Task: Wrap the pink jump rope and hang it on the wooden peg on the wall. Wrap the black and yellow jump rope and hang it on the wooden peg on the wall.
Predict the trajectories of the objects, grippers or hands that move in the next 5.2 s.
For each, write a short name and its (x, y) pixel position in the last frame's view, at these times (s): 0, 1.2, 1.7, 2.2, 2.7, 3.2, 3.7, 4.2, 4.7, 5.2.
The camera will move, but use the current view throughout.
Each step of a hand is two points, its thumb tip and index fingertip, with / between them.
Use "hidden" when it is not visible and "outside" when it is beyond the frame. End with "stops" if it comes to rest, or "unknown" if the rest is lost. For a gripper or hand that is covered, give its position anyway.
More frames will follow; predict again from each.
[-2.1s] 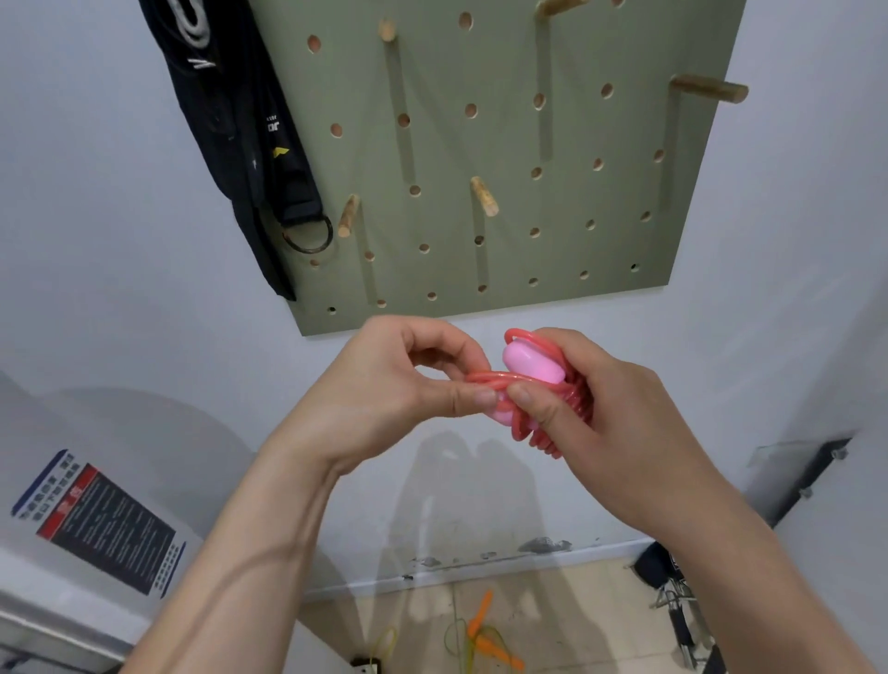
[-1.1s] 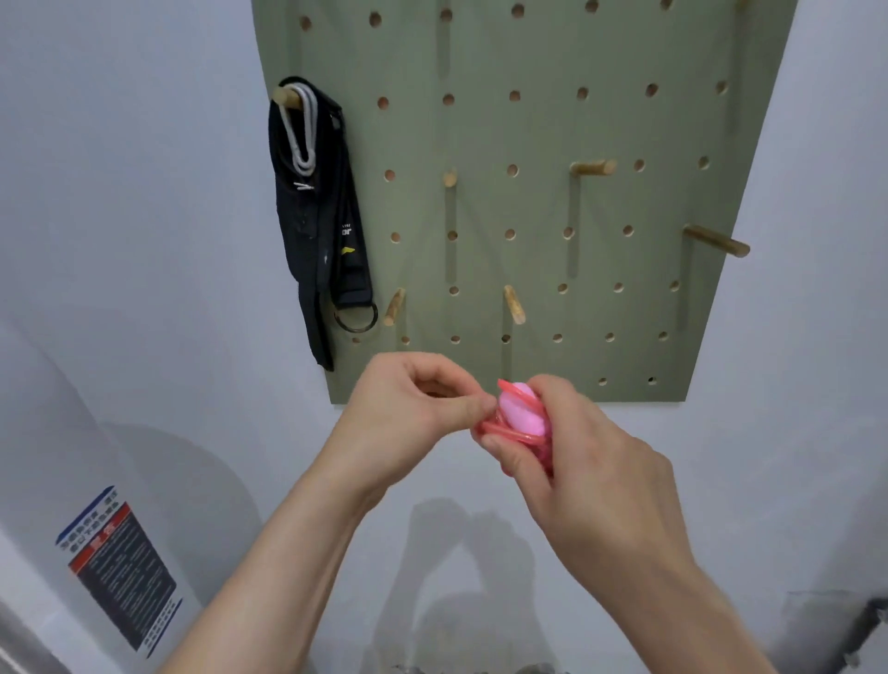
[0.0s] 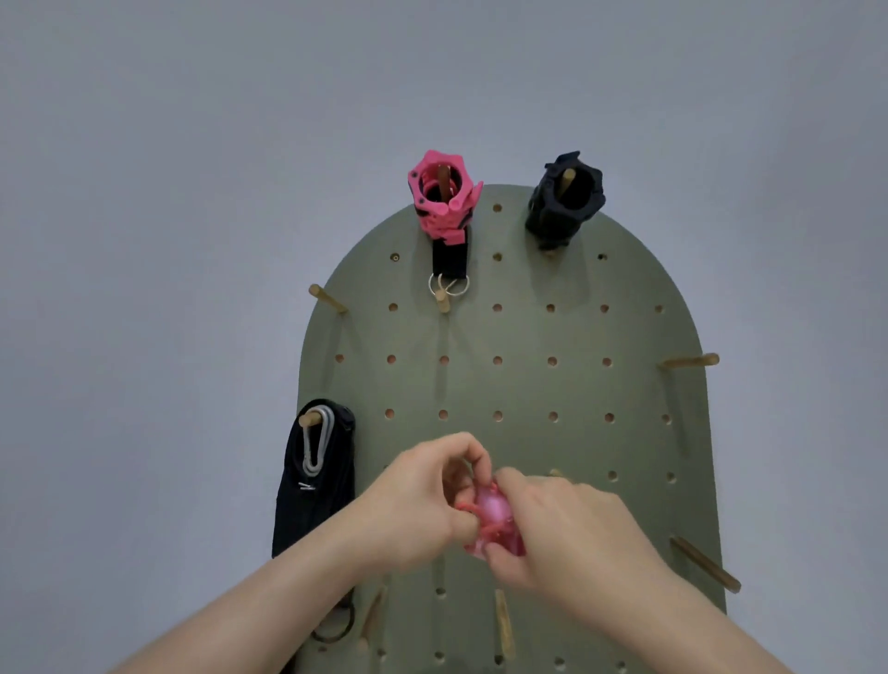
pink jump rope: (495, 521) (344, 342) (340, 342) (326, 350) (334, 355) (325, 358) (324, 362) (284, 368) (322, 421) hidden
left hand: (469, 522)/(484, 490) (338, 280)/(343, 269) (326, 276)/(330, 276) (311, 286)/(312, 283) (321, 312)/(339, 311) (342, 314)/(338, 310) (349, 329)/(343, 312) (303, 336)/(313, 346) outside unknown
right hand: (470, 526)/(495, 499) (323, 266)/(326, 279) (303, 301)/(333, 291) (288, 306)/(328, 304) (327, 329)/(345, 334) (340, 323)/(336, 323) (335, 341)/(347, 316) (347, 412)/(339, 417) outside unknown

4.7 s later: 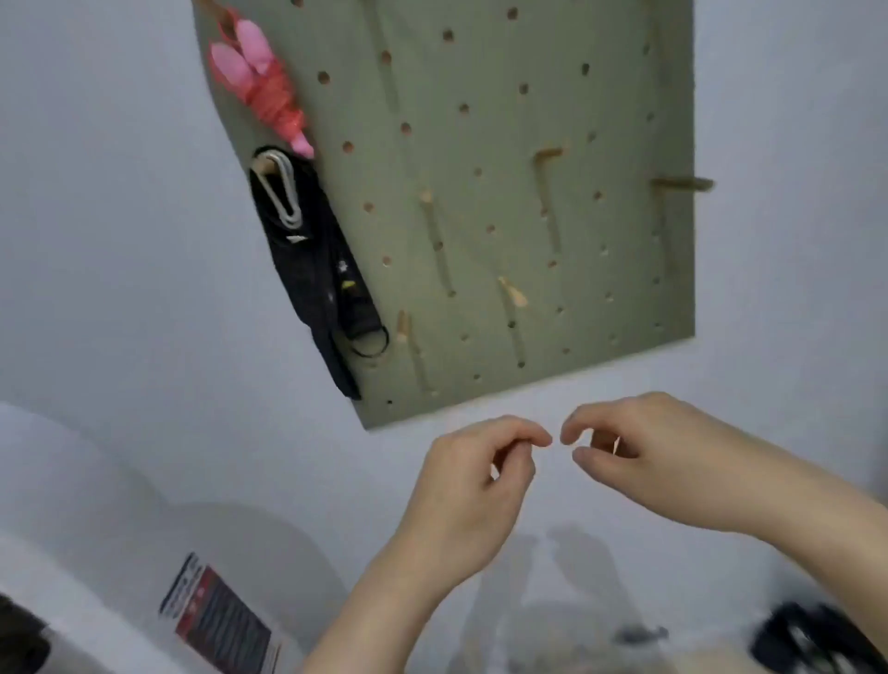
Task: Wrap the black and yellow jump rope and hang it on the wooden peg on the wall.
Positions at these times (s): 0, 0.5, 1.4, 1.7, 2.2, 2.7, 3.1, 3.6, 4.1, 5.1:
left hand: (525, 453)/(564, 455) outside outside outside outside unknown
right hand: (572, 451)/(561, 450) outside unknown

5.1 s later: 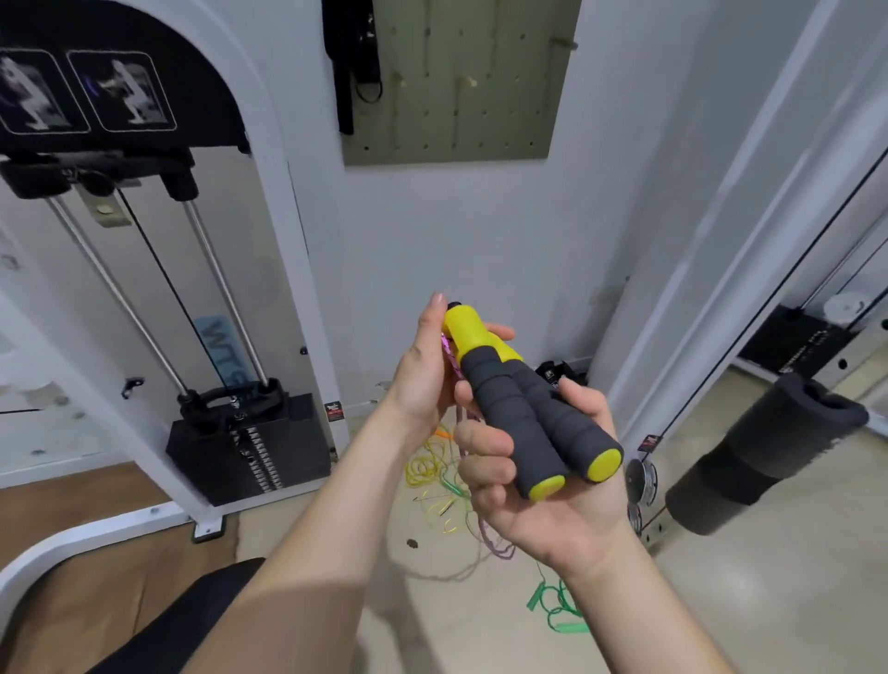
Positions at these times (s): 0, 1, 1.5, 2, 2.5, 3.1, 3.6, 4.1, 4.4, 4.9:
black and yellow jump rope: (520, 403) (745, 445) (795, 573) (783, 570) (697, 449) (643, 421) (644, 495) (653, 424) (611, 376) (526, 449)
left hand: (444, 293)/(517, 342) (662, 496)/(691, 491) (831, 561)/(779, 523) (822, 520)/(722, 524) (692, 387)/(631, 425) (624, 477)/(622, 484) (688, 454)/(643, 429) (603, 410)/(646, 438) (612, 438)/(592, 459) (506, 482)/(482, 467)
right hand: (533, 378)/(442, 390) (788, 491)/(795, 446) (807, 506)/(780, 485) (827, 472)/(750, 453) (716, 481)/(703, 413) (668, 435)/(676, 408) (717, 432)/(680, 433) (675, 435)/(658, 393) (621, 404)/(629, 384) (587, 461)/(574, 445)

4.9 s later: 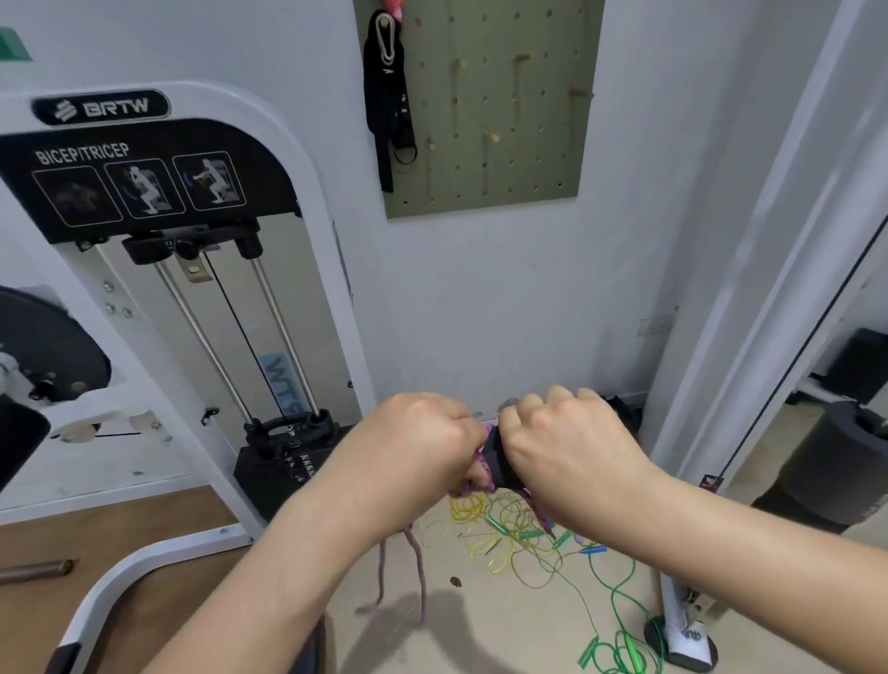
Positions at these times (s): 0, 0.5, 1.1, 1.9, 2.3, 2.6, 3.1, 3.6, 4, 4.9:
black and yellow jump rope: (494, 459) (385, 489) (483, 327) (559, 314) (549, 301) (522, 290) (455, 274) (431, 238) (436, 230) (454, 229)
left hand: (476, 488)/(450, 471) (397, 406)/(410, 420) (480, 398)/(470, 398) (574, 302)/(572, 294) (561, 280)/(563, 286) (532, 276)/(533, 264) (440, 254)/(446, 253) (438, 271)/(440, 269) (444, 257)/(436, 264) (470, 236)/(454, 227)
right hand: (558, 474)/(541, 458) (450, 430)/(408, 386) (485, 355)/(503, 323) (591, 333)/(573, 310) (571, 318)/(546, 278) (537, 251)/(534, 258) (454, 228)/(460, 244) (461, 229)/(452, 236) (450, 209)/(460, 222) (473, 212)/(469, 215)

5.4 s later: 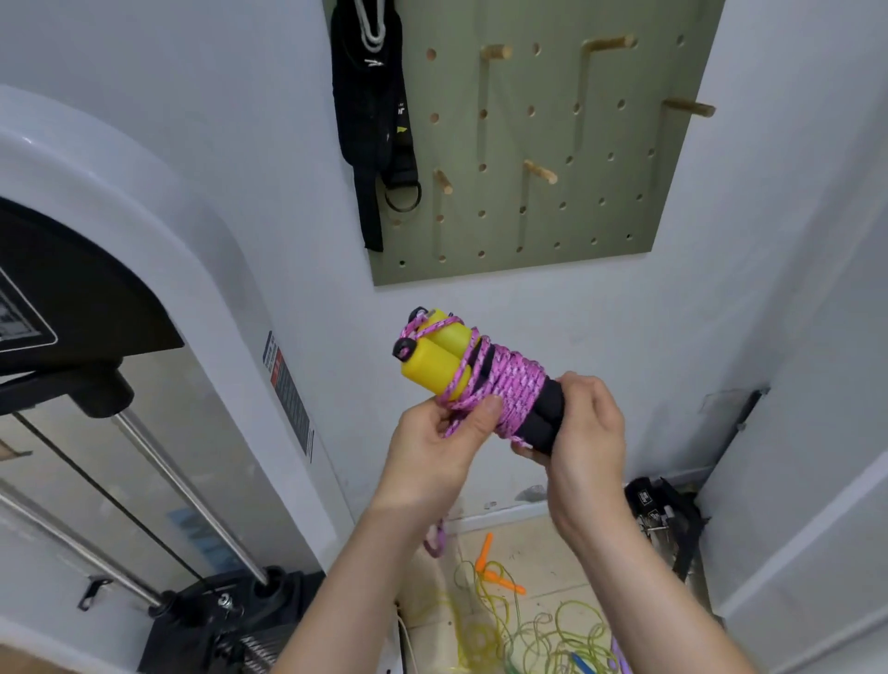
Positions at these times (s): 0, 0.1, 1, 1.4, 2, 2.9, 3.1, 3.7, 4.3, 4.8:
black and yellow jump rope: (493, 382) (482, 400) (502, 412) (506, 440) (477, 469) (478, 458) (476, 444) (499, 400) (488, 440) (471, 443)
left hand: (496, 396)/(493, 424) (473, 419)/(471, 433) (472, 423)/(472, 420) (487, 422)/(481, 410) (413, 407)/(405, 385) (404, 380)/(407, 370) (433, 375)/(434, 371) (472, 396)/(469, 355) (462, 397)/(447, 369) (427, 384)/(456, 359)
right hand: (559, 379)/(548, 391) (541, 371)/(529, 378) (461, 426)/(484, 366) (449, 450)/(482, 401) (457, 430)/(455, 399) (464, 411)/(437, 391) (442, 406)/(457, 370) (461, 412)/(495, 371) (453, 408)/(462, 381) (435, 385)/(447, 372)

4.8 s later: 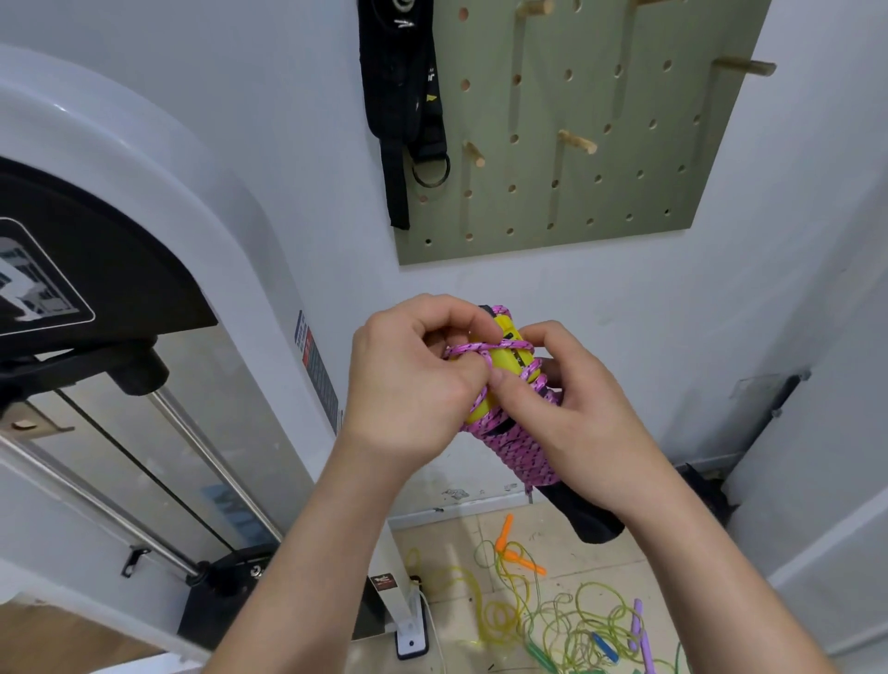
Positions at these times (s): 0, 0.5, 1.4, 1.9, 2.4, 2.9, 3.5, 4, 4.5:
black and yellow jump rope: (520, 428) (523, 401) (546, 400) (513, 450) (477, 395) (487, 388) (628, 464) (603, 453) (558, 387)
left hand: (470, 365)/(505, 338) (485, 380)/(497, 369) (448, 346)/(465, 354) (426, 370)/(442, 384) (421, 347)/(423, 354) (443, 356)/(450, 377) (486, 372)/(489, 385) (511, 346)/(525, 357) (508, 315)/(509, 327)
right hand: (482, 366)/(493, 353) (504, 387)/(536, 364) (508, 402)/(525, 353) (491, 419)/(475, 359) (455, 414)/(464, 367) (467, 407)/(488, 356) (589, 459)/(536, 412) (590, 381)/(568, 398) (574, 385)/(583, 358)

